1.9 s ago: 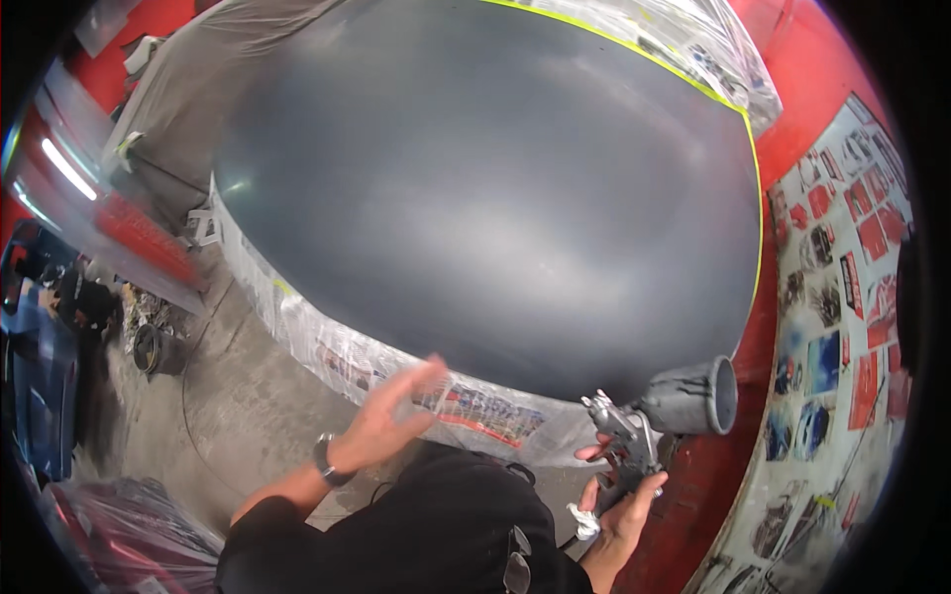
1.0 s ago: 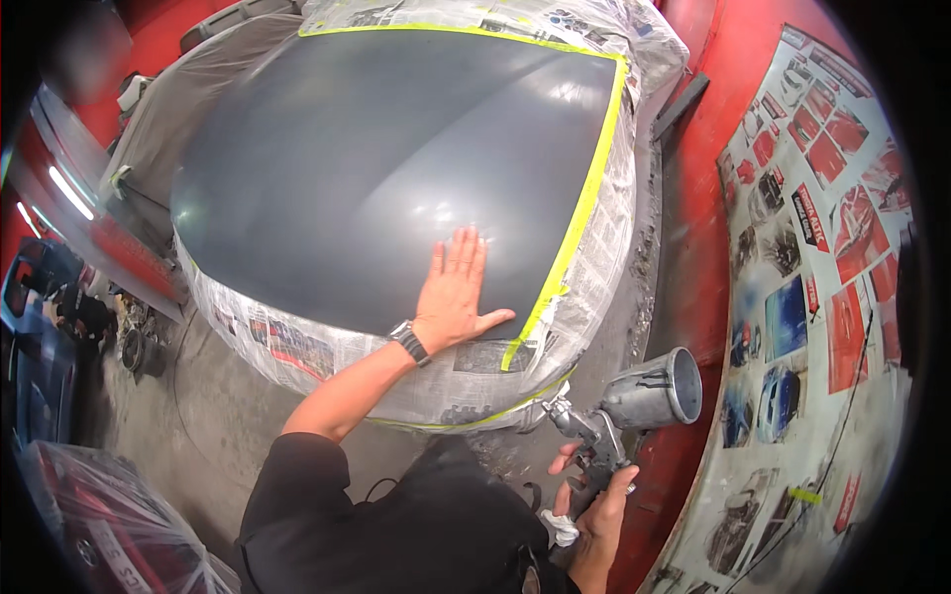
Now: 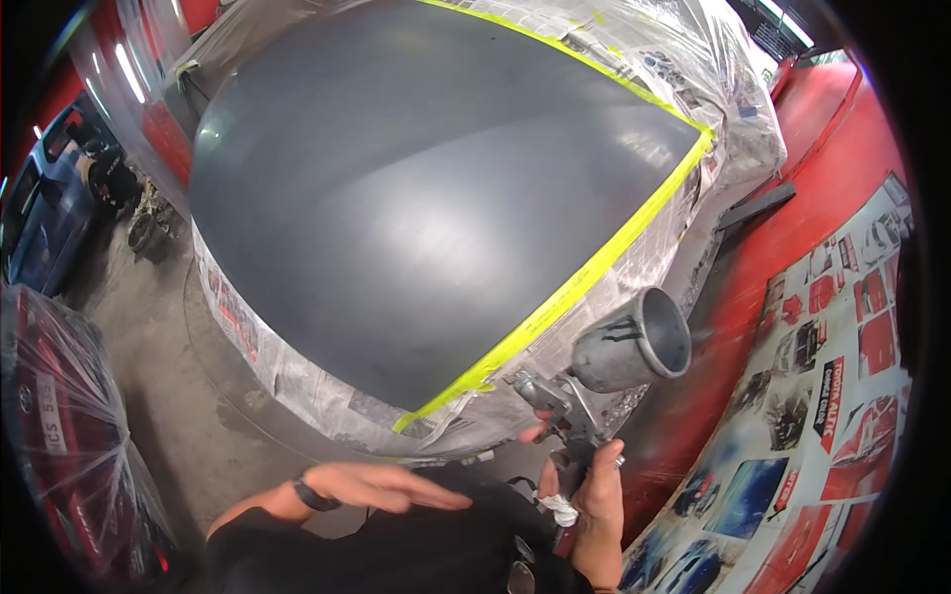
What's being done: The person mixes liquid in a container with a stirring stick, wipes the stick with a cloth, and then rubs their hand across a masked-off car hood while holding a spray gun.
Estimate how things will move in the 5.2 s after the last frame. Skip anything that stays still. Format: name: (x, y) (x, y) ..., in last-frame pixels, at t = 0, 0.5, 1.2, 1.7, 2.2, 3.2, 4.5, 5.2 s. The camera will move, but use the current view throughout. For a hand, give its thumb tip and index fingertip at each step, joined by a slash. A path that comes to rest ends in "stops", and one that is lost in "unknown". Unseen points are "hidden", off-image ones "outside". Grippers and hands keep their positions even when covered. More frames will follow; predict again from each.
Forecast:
metal spray gun with paint cup: (587, 394) (627, 322) (726, 238) (734, 243) (712, 266) (733, 237) (741, 252) (713, 222)
left hand: (406, 502)/(460, 487) (439, 348)/(362, 282) (637, 182)/(598, 126) (655, 181)/(622, 134) (339, 439)/(302, 434) (578, 144)/(531, 105) (695, 168)/(679, 130) (332, 334)/(284, 337)
right hand: (626, 439)/(545, 419) (682, 346)/(591, 359) (761, 259)/(703, 266) (769, 265)/(712, 267) (755, 289)/(685, 291) (764, 260)/(708, 263) (766, 276)/(717, 271) (745, 239)/(689, 247)

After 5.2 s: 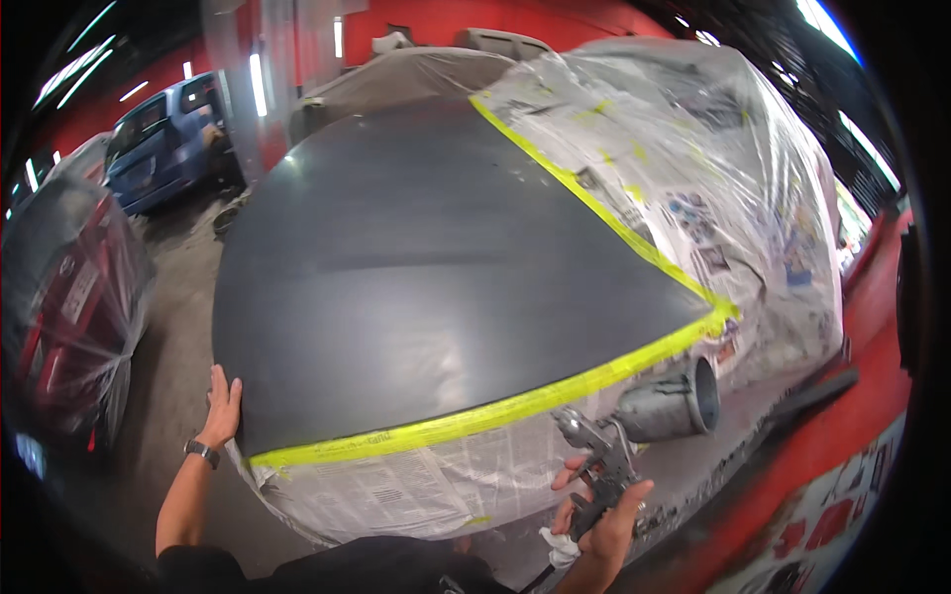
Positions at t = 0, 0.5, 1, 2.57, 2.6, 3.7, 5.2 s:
metal spray gun with paint cup: (621, 441) (665, 472) (666, 483) (499, 449) (515, 449) (689, 382) (699, 260)
left hand: (240, 381)/(218, 365) (565, 325)/(554, 263) (595, 392)/(627, 331) (311, 394)/(282, 333) (299, 381)/(268, 324) (433, 299)/(445, 244) (240, 248)/(225, 260)
right hand: (657, 478)/(574, 462) (686, 521)/(613, 490) (680, 528)/(612, 495) (540, 502)/(468, 483) (557, 500)/(482, 480) (730, 410)/(652, 408) (747, 265)/(671, 285)

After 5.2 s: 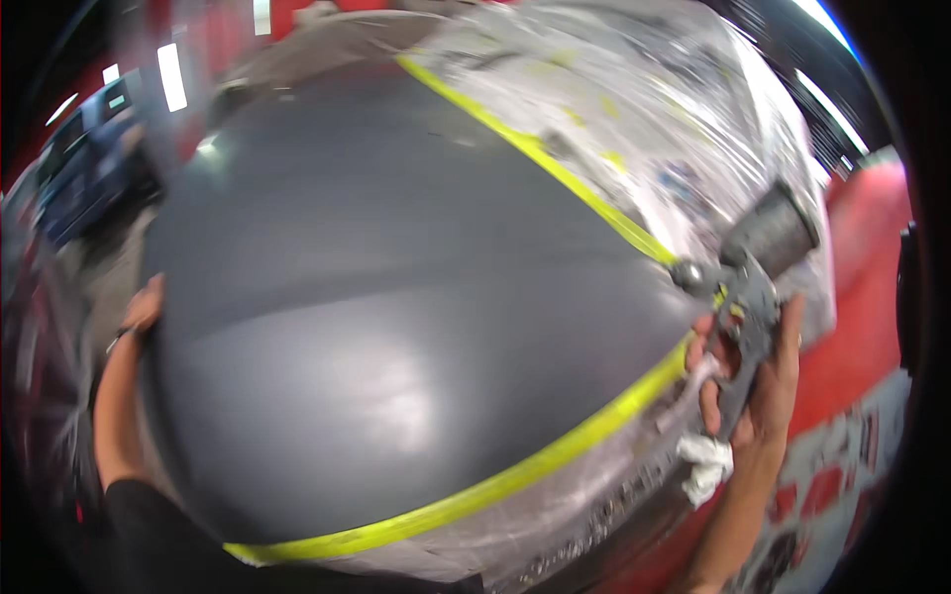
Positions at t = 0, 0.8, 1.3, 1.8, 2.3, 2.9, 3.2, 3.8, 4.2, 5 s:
metal spray gun with paint cup: (746, 288) (583, 245) (647, 277) (689, 279) (716, 310) (639, 377) (561, 453) (497, 508) (524, 493) (648, 497)
left hand: (157, 276)/(147, 290) (163, 301)/(143, 293) (209, 214)/(180, 240) (576, 202)/(548, 159) (176, 242)/(152, 257) (199, 432)/(169, 431) (340, 588)/(276, 541) (400, 541)/(321, 467) (284, 487)/(214, 435) (517, 368)/(478, 281)
right hand: (799, 298)/(711, 320) (667, 215)/(562, 292) (715, 264)/(616, 320) (751, 279)/(663, 317) (784, 326)/(693, 345) (752, 387)/(609, 392) (678, 452)/(540, 479) (601, 519)/(485, 538) (647, 503)/(516, 525) (701, 526)/(597, 523)

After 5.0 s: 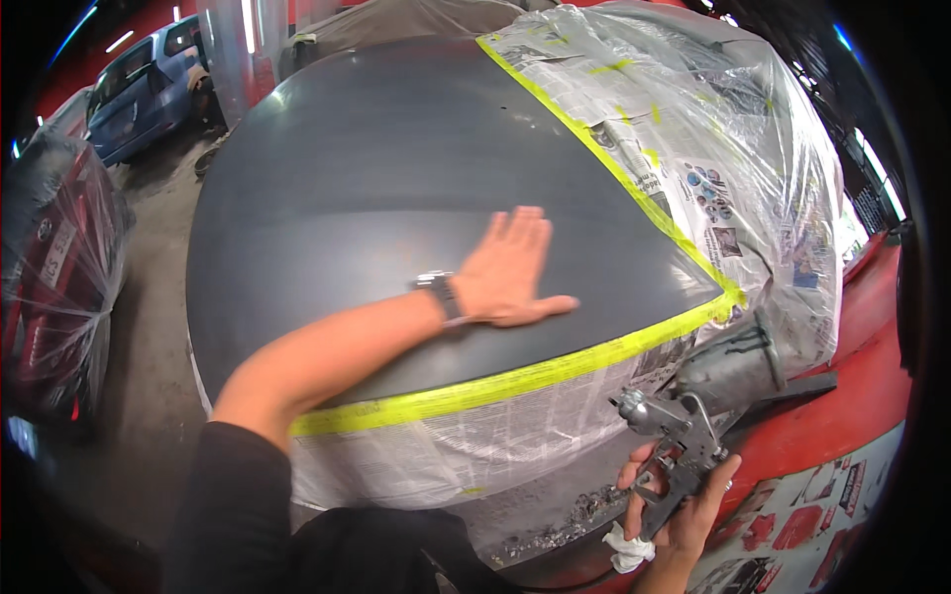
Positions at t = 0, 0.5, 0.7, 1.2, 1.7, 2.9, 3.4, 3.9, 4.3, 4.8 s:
metal spray gun with paint cup: (694, 425) (703, 388) (692, 378) (693, 354) (758, 327) (734, 203) (784, 155) (860, 213) (888, 228) (809, 100)
left hand: (568, 303)/(540, 220) (452, 320)/(419, 248) (217, 365)/(184, 341) outside/(337, 586) (395, 321)/(349, 231) (644, 264)/(622, 205) (649, 265)/(629, 208) (651, 264)/(627, 208) unknown
right hand: (743, 453)/(642, 455) (754, 414)/(672, 413) (748, 401)/(654, 421) (744, 362)/(637, 375) (783, 331)/(726, 354) (757, 201)/(714, 235) (811, 157)/(762, 169) (879, 215)/(843, 212) unknown

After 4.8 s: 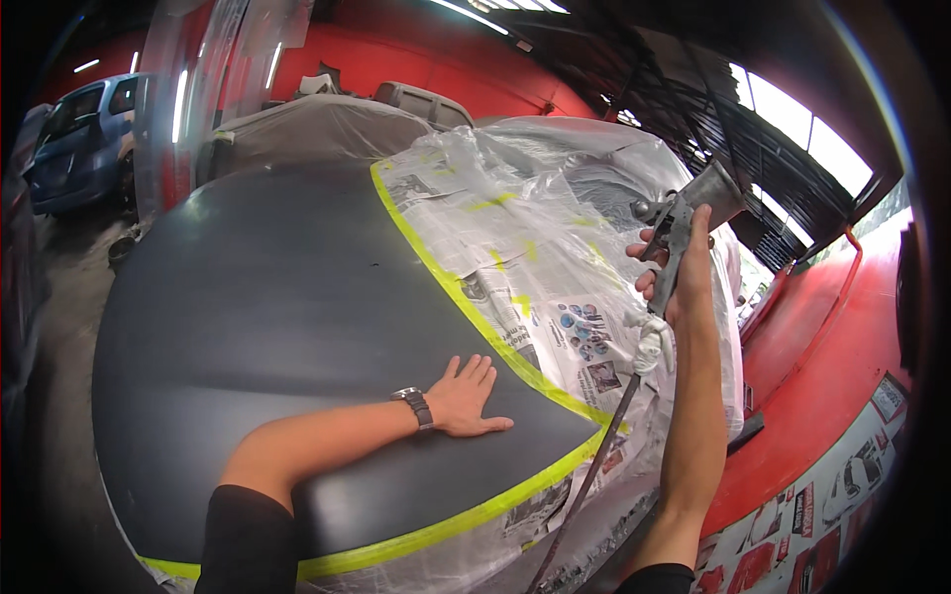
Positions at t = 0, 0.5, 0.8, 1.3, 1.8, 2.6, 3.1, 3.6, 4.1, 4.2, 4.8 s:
metal spray gun with paint cup: (681, 220) (561, 323) (565, 343) (548, 374) (574, 389) (613, 413) (569, 405) (551, 398) (591, 403) (598, 403) (607, 429)
left hand: (505, 424)/(487, 367) (488, 377)/(473, 330) (379, 314)/(358, 278) (94, 385)/(73, 395) (312, 256)/(273, 251) (501, 562)/(533, 534) (461, 436)/(465, 396) (215, 350)/(194, 314) (284, 255)/(247, 254) (332, 253)/(298, 244) (494, 431)/(507, 380)
right hand: (711, 204)/(647, 236) (600, 305)/(538, 355) (605, 335)/(537, 376) (589, 368)/(528, 408) (616, 387)/(545, 433) (659, 416)/(588, 446) (611, 405)/(548, 438) (607, 395)/(540, 426) (631, 402)/(564, 421) (629, 405)/(564, 426) (653, 436)/(580, 445)

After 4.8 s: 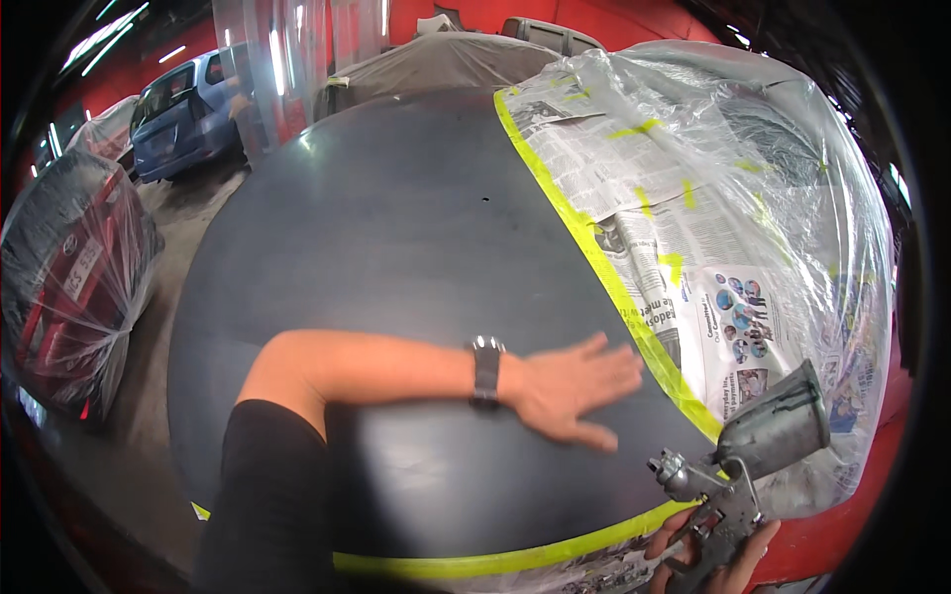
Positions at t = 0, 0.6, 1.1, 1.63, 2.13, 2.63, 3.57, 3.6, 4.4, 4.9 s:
metal spray gun with paint cup: (734, 480) (732, 531) (711, 587) (734, 575) (755, 570) (745, 586) (738, 579) (738, 578) (743, 575) (745, 572)
left hand: (601, 443)/(637, 376) (229, 259)/(198, 272) (662, 453)/(654, 371) unknown
right hand: (777, 510)/(696, 488) (774, 556)/(684, 551) outside outside (774, 593)/outside outside outside outside outside/(697, 593) outside/(697, 593)

